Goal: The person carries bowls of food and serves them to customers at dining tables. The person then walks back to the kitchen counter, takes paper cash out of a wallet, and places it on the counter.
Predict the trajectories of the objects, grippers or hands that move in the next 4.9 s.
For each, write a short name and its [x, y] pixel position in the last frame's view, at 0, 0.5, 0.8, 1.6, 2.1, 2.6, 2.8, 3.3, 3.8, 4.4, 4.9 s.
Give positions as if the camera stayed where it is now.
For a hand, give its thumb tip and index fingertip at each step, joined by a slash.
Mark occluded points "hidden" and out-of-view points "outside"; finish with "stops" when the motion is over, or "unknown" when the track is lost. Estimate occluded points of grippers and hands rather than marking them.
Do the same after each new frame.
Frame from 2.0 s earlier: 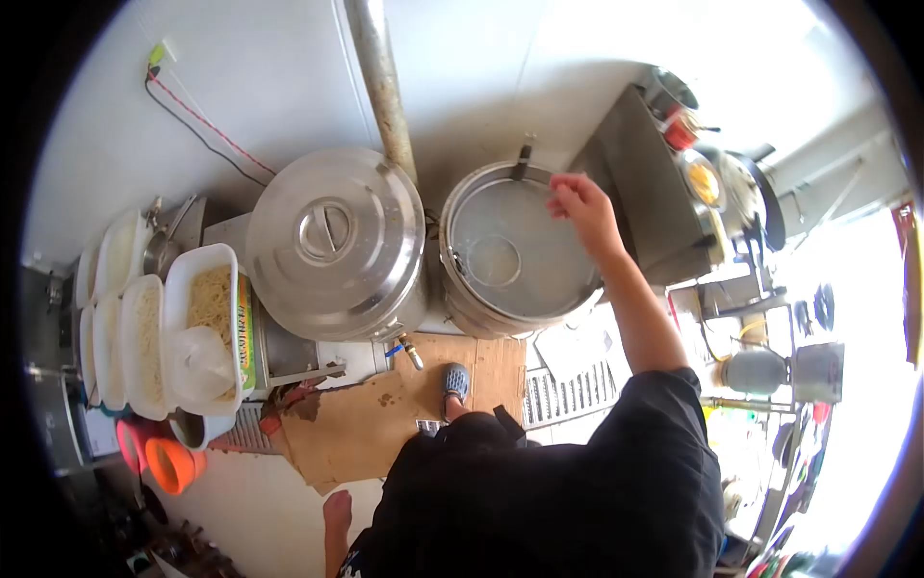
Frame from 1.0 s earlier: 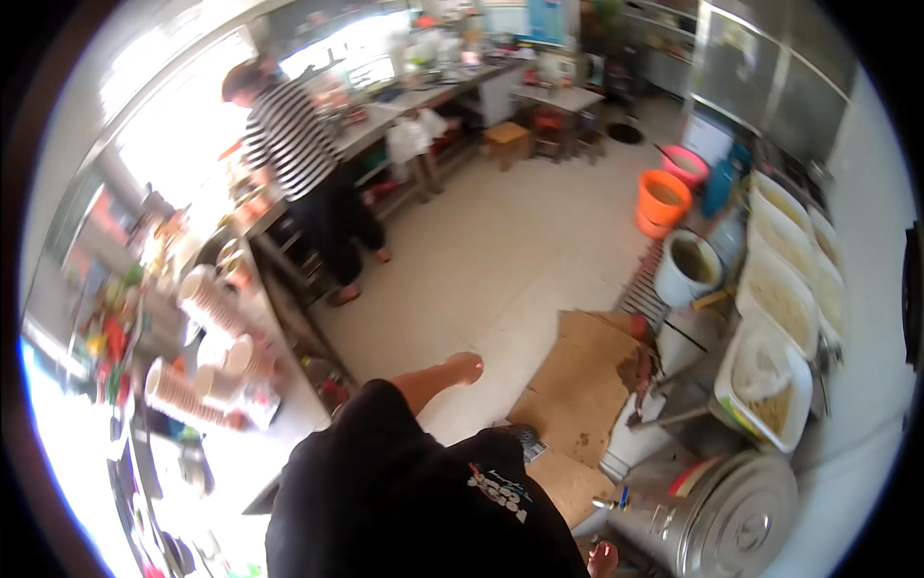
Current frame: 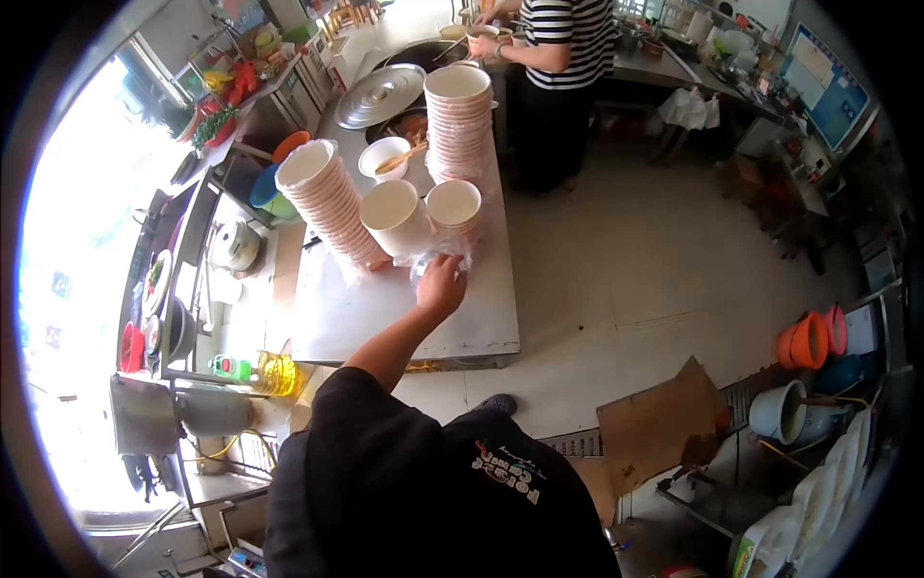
clear plastic bag with red print: [439, 264] [439, 271] [436, 271] [359, 292] stops
left hand: [464, 274]/[459, 260] [440, 267]/[412, 260] [418, 269]/[412, 270] [425, 294]/[421, 293] [450, 216]/[461, 226] [448, 228]/[454, 236] [459, 244]/[462, 255] [513, 454]/[513, 448] [518, 471]/[524, 459] [515, 452]/[520, 438] [346, 430]/[339, 426]
right hand: [597, 508]/[594, 512] [602, 493]/[598, 496] [569, 511]/[569, 515] [568, 510]/[572, 514] [561, 510]/[557, 514] [521, 525]/[518, 529] [527, 530]/[515, 532] [440, 562]/[437, 562] outside outside [551, 555]/[548, 554]

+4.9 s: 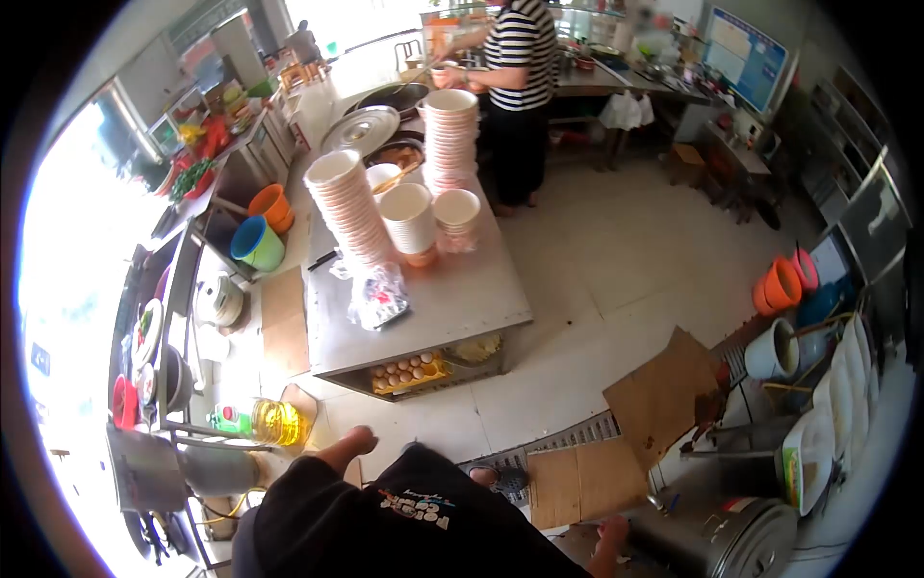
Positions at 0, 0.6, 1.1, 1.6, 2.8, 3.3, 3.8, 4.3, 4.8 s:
paper bowl of soup with beans and herbs: [430, 107] [430, 107] [430, 107] [430, 107] [430, 107] [429, 106] [418, 103] [350, 87] [300, 87]
paper bowl of soup with chopped herbs: hidden [437, 123] [437, 123] [437, 123] [439, 120] [438, 119] [433, 117] [378, 103] [333, 93]
left hand: [376, 442]/[367, 442] [252, 431]/[253, 430] [234, 433]/[237, 435] [216, 300]/[217, 305] [394, 102]/[397, 107] [419, 106]/[421, 108] [404, 103]/[407, 105] [339, 86]/[342, 88] [292, 88]/[294, 90]
right hand: [613, 516]/[610, 516] [353, 434]/[361, 432] [255, 327]/[257, 326] [263, 211]/[266, 210] [431, 120]/[432, 126] [431, 120]/[432, 124] [425, 119]/[426, 121] [372, 103]/[371, 103] [326, 94]/[326, 94]

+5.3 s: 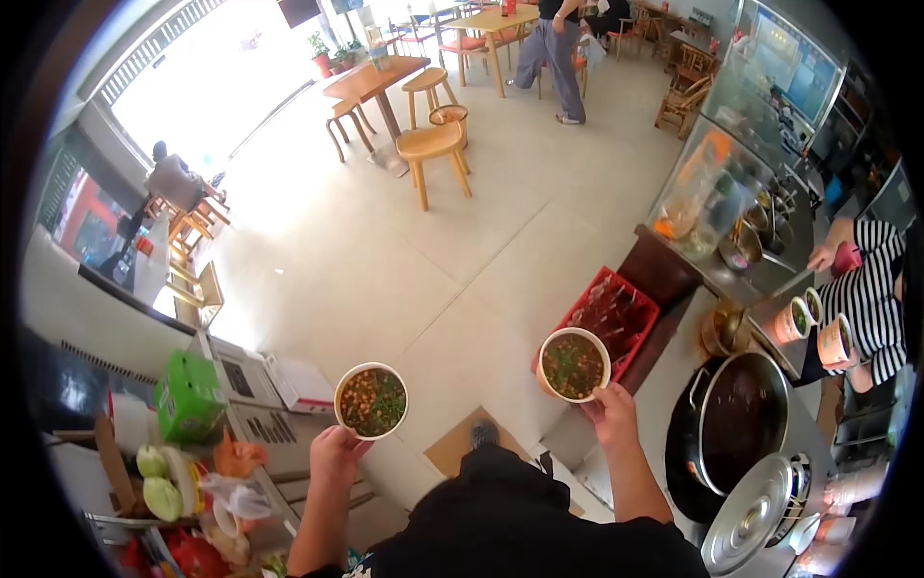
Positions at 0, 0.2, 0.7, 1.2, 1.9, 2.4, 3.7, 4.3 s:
paper bowl of soup with beans and herbs: [371, 400] [361, 305] [440, 127] [542, 62] [616, 37] [627, 23] outside outside
paper bowl of soup with chopped herbs: [572, 364] [532, 255] [539, 118] [604, 68] [651, 42] [657, 27] outside outside
left hand: [351, 434]/[351, 434] [337, 331]/[338, 330] [418, 130]/[421, 133] [527, 58]/[529, 62] [606, 33]/[607, 36] [622, 20]/[622, 22] outside outside
right hand: [598, 392]/[601, 389] [566, 301]/[568, 297] [563, 166]/[565, 166] [620, 102]/[621, 102] [661, 61]/[662, 62] [667, 41]/[668, 41] outside outside

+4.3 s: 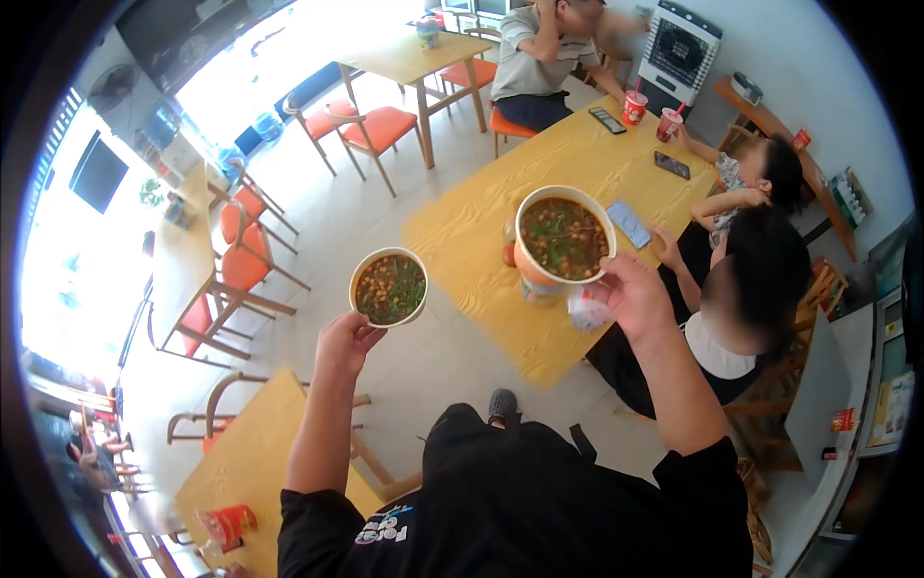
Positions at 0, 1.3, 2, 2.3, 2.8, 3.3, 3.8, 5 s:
paper bowl of soup with beans and herbs: [388, 288] [537, 180] hidden hidden hidden hidden hidden hidden
paper bowl of soup with chopped herbs: [562, 240] [585, 206] hidden hidden hidden hidden hidden hidden
left hand: [363, 318]/[369, 314] [516, 181]/[517, 187] [606, 391]/[596, 392] [665, 549]/[656, 541] outside outside outside unknown
right hand: [607, 264]/[607, 263] [602, 219]/[605, 233] [599, 516]/[596, 517] outside outside outside outside unknown

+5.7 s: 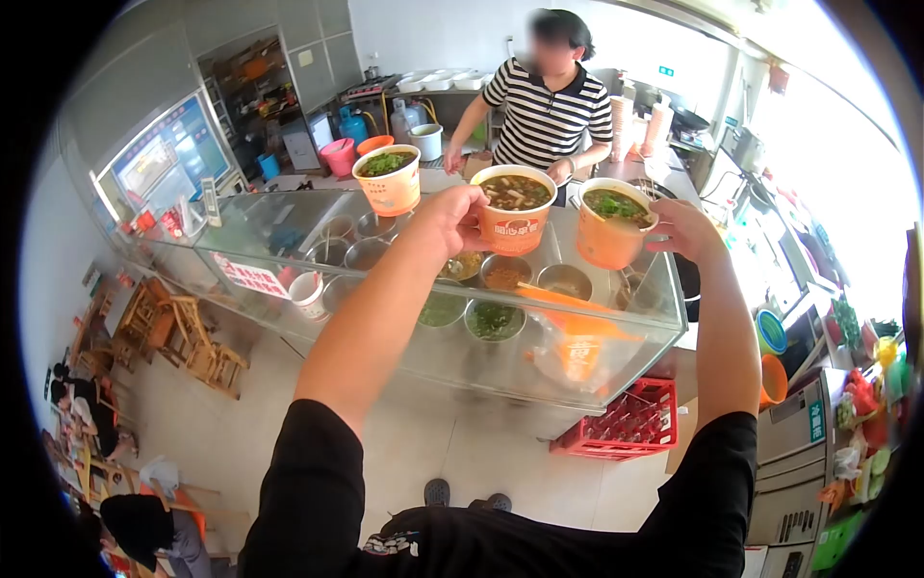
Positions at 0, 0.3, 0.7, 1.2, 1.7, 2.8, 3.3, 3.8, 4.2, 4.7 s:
paper bowl of soup with pale slices: [513, 208] [496, 219] [397, 248] [173, 378] [126, 420] [81, 405] [73, 433] [67, 463] hidden [76, 485]
paper bowl of soup with heaped greens: [614, 223] [611, 227] [546, 243] [253, 357] [169, 391] [94, 390] [80, 420] [72, 452] [76, 471] [82, 478]
left hand: [484, 200]/[491, 202] [462, 209]/[469, 210] [363, 241]/[373, 242] [171, 383]/[176, 380] [129, 435]/[134, 436] [84, 415]/[85, 415] [76, 440]/[76, 440] [70, 469]/[71, 469] unknown
right hand: [654, 203]/[647, 208] [652, 217]/[645, 217] [598, 234]/[589, 234] [257, 357]/[259, 353] [165, 378]/[165, 381] [90, 377]/[91, 376] [76, 409]/[77, 407] [70, 442]/[70, 441] [74, 463]/[75, 462] [80, 473]/[81, 473]

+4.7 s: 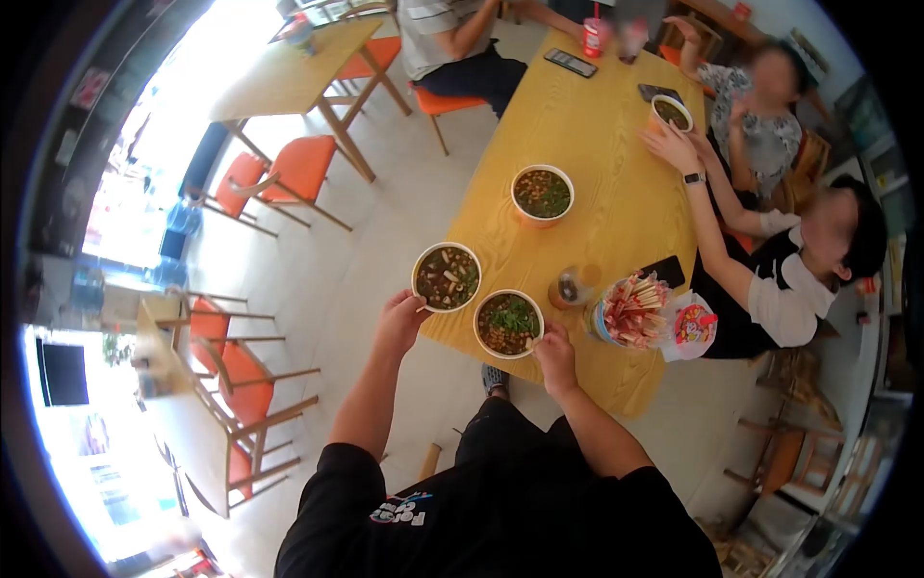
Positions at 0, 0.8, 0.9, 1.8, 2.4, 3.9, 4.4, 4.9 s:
paper bowl of soup with pale slices: [446, 277] [512, 209] [521, 207] [540, 192] [540, 192] hidden hidden hidden
paper bowl of soup with heaped greens: [508, 324] [512, 305] [514, 307] [522, 262] [545, 237] hidden hidden hidden
left hand: [422, 298]/[424, 293] [485, 218]/[488, 219] [494, 215]/[496, 217] [481, 256]/[501, 265] [498, 279]/[510, 279] outside outside unknown
right hand: [534, 343]/[535, 348] [535, 325]/[532, 331] [539, 325]/[534, 329] [542, 316]/[533, 323] [679, 452]/[678, 449] outside outside outside

